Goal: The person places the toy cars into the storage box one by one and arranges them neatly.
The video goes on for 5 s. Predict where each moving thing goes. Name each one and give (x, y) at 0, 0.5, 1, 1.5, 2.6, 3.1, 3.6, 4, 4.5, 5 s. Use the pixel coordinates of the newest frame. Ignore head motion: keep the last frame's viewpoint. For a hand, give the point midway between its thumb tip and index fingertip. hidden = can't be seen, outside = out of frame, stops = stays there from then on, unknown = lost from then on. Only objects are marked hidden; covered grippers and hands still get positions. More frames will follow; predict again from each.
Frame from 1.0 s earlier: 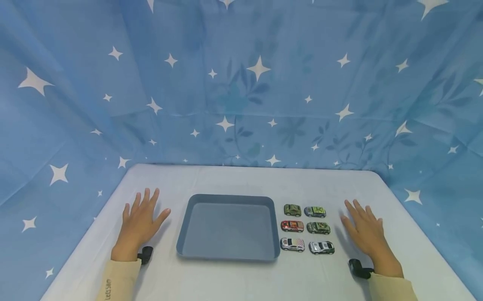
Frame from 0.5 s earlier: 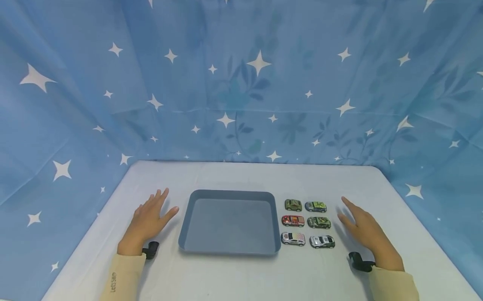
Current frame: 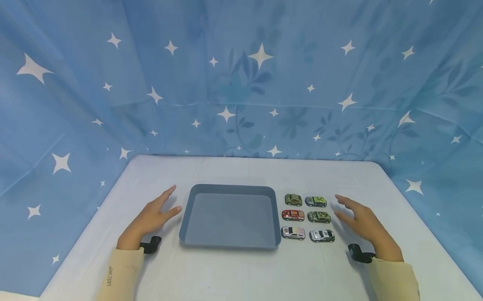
lime green and blue toy car: (315, 201) (315, 201) (315, 201) (315, 201) (317, 197) (307, 194) (295, 196) (284, 193) (270, 196) (254, 195)
left hand: (182, 198) (188, 202) (192, 201) stops
right hand: (340, 205) (336, 204) (329, 202) (323, 202) (322, 201) (313, 198) (301, 198) (291, 196) (276, 197) (259, 197)

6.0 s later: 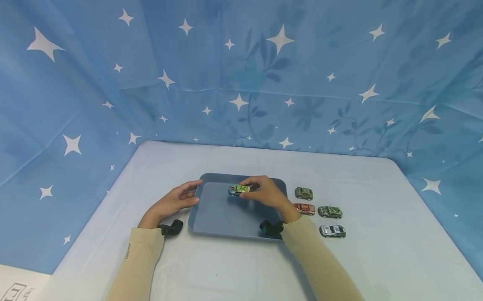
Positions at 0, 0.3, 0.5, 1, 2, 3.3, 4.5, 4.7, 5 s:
lime green and blue toy car: (239, 190) (235, 188) (230, 188) (221, 187) (214, 191) stops
right hand: (243, 191) (238, 190) (234, 189) (225, 189) (218, 191) (230, 190) (256, 199) (260, 200) (269, 199)

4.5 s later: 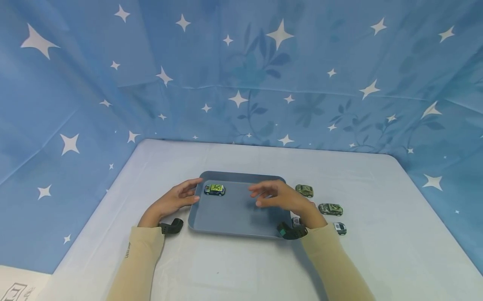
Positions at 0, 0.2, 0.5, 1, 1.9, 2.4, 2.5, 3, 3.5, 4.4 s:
right hand: (256, 197) (260, 198) (269, 197) (282, 196) (308, 196) (319, 197) (322, 197) (333, 198) (335, 198) (335, 208)

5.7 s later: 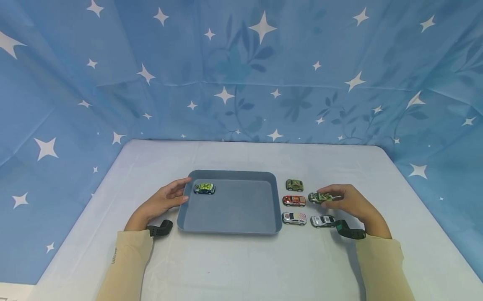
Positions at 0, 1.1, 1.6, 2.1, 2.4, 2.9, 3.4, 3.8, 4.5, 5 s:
long green camouflage toy car: (320, 197) (310, 194) (300, 192) (293, 193) (289, 193) (284, 194) (275, 194) (266, 196) (250, 198) (239, 198)
right hand: (324, 201) (312, 196) (303, 195) (296, 194) (292, 195) (287, 196) (278, 197) (271, 197) (253, 200) (242, 200)

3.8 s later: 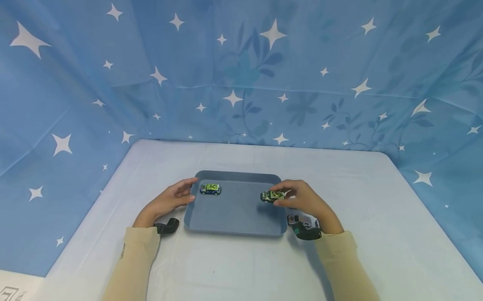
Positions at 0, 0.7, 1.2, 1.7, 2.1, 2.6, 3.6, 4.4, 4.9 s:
long green camouflage toy car: (272, 196) (257, 198) (247, 198) (238, 199) (231, 201) (223, 202) (213, 202) (207, 200) (207, 199)
right hand: (277, 198) (260, 201) (249, 201) (240, 201) (234, 203) (226, 204) (215, 203) (210, 201) (209, 199)

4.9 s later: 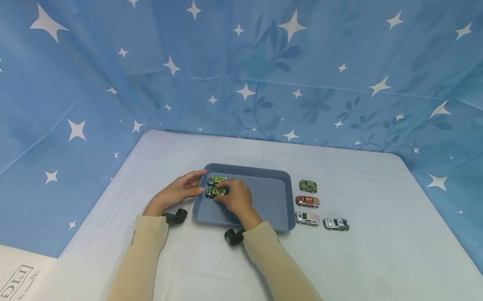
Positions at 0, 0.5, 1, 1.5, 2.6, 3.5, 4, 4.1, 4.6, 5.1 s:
right hand: (218, 193) (219, 192) (221, 191) (225, 199) (246, 198) (268, 199) (280, 199) (282, 199) (299, 199) (313, 199)

